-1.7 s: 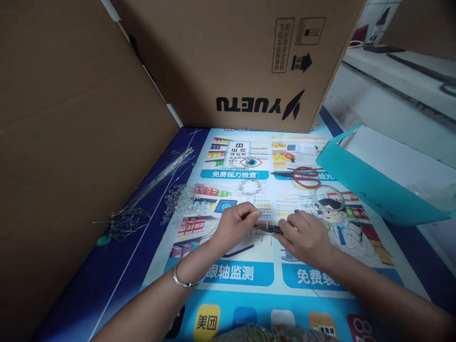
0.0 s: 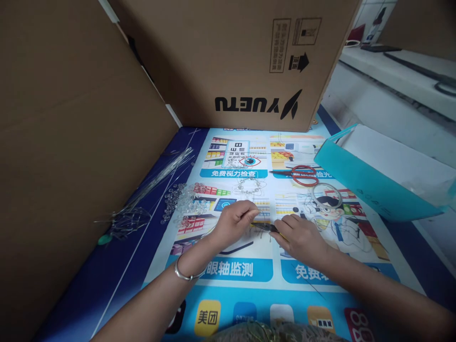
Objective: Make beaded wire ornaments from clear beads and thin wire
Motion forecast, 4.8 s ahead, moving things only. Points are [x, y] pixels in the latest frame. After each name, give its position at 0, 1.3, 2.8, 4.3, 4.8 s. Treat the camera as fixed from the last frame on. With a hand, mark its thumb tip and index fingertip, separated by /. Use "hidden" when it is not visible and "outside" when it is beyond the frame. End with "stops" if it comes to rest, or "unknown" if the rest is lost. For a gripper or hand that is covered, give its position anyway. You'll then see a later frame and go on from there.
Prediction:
yellow-handled pliers: [271, 227] [270, 232] [282, 212] [281, 216] [290, 210]
short thin wire piece: [253, 222] [256, 227] [258, 209] [271, 221] [250, 202]
left hand: [257, 211]/[258, 217] [263, 219]/[260, 227] [256, 208]/[259, 213] [272, 221]/[270, 228] [246, 203]/[248, 207]
right hand: [274, 235]/[277, 229] [273, 239]/[277, 236] [283, 217]/[280, 213] [277, 223]/[277, 224] [285, 217]/[285, 218]

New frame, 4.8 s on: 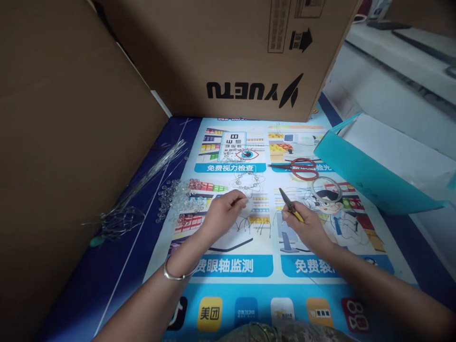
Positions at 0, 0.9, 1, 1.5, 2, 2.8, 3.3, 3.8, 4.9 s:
yellow-handled pliers: [291, 206] [277, 202] [273, 201] [264, 209] [276, 197] [284, 190] [271, 190] stops
clear beaded wire ring ornament: [249, 181] [249, 181] [249, 181] [249, 181] [248, 183] [250, 183] [249, 184] [249, 185] [257, 184]
short thin wire piece: [249, 199] [232, 187] [232, 178] [243, 174] hidden hidden hidden hidden hidden
left hand: [245, 200]/[247, 204] [230, 188]/[230, 192] [229, 180]/[229, 184] [238, 175]/[241, 178] [233, 185]/[242, 188] [233, 187]/[242, 190] [234, 187]/[242, 190] [234, 187]/[250, 185] [248, 182]/[247, 182]
right hand: [285, 214]/[285, 215] [277, 205]/[277, 210] [273, 205]/[273, 208] [269, 213]/[266, 208] [275, 199]/[273, 199] [289, 193]/[288, 191] [282, 194]/[278, 194] stops

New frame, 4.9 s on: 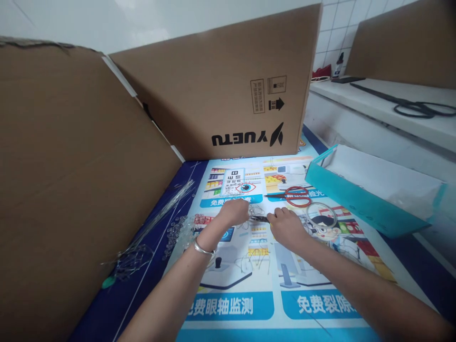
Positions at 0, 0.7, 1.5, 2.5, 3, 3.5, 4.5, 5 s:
yellow-handled pliers: [266, 219] [266, 220] [273, 223] [282, 224] [281, 221] [279, 218] stops
clear beaded wire ring ornament: [253, 215] [251, 214] [249, 215] [250, 223] [250, 221] [250, 222] [250, 226] [249, 227]
left hand: [246, 213]/[245, 213] [244, 202]/[249, 199] [249, 205]/[249, 204] [246, 218]/[243, 219] [246, 219]/[244, 218] [248, 219]/[249, 217] [249, 218]/[251, 221] [249, 216]/[251, 222]
right hand: [275, 222]/[273, 221] [277, 223]/[274, 222] [278, 226]/[279, 224] [280, 226]/[288, 228] [280, 224]/[287, 225] [279, 223]/[286, 222] [277, 223]/[283, 221] [275, 222]/[283, 224]

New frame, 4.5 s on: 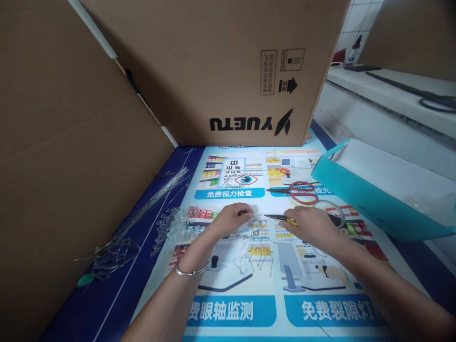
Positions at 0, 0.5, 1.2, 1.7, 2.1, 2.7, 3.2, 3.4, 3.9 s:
yellow-handled pliers: [283, 218] [281, 218] [280, 217] [280, 211] [272, 213] [270, 209] hidden hidden hidden
left hand: [251, 214]/[253, 218] [252, 212]/[253, 219] [253, 219]/[254, 219] [250, 219]/[252, 220] [249, 217]/[251, 218] [248, 219]/[249, 219] [246, 218]/[248, 219] [244, 219]/[246, 221] [241, 220]/[246, 216]
right hand: [283, 222]/[288, 220] [280, 221]/[288, 223] [280, 220]/[283, 222] [278, 217]/[282, 211] [269, 227]/[270, 208] [262, 225]/[264, 220] [259, 211]/[260, 215] stops

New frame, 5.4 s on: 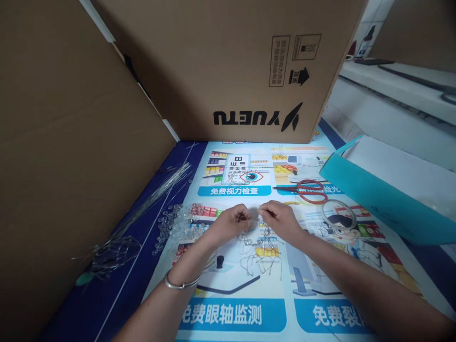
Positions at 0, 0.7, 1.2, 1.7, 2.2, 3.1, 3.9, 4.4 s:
yellow-handled pliers: hidden hidden hidden hidden hidden [275, 210] [274, 221] [274, 219]
right hand: [263, 212]/[260, 215] [263, 211]/[261, 214] [264, 211]/[261, 214] [264, 210]/[260, 212] [263, 210]/[260, 211] [283, 215]/[279, 209] [276, 225]/[280, 222] [277, 224]/[283, 222]

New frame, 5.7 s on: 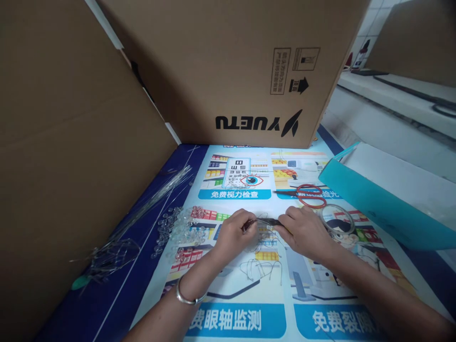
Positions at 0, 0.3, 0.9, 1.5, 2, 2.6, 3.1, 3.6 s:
yellow-handled pliers: [275, 222] [275, 221] [275, 222] [275, 223] [274, 221] [274, 222] [275, 221] [284, 213]
right hand: [278, 227]/[282, 224] [279, 226]/[283, 222] [279, 227]/[285, 224] [278, 228]/[284, 224] [279, 226]/[284, 223] [279, 227]/[284, 225] [278, 226]/[283, 223] [283, 218]/[282, 213]

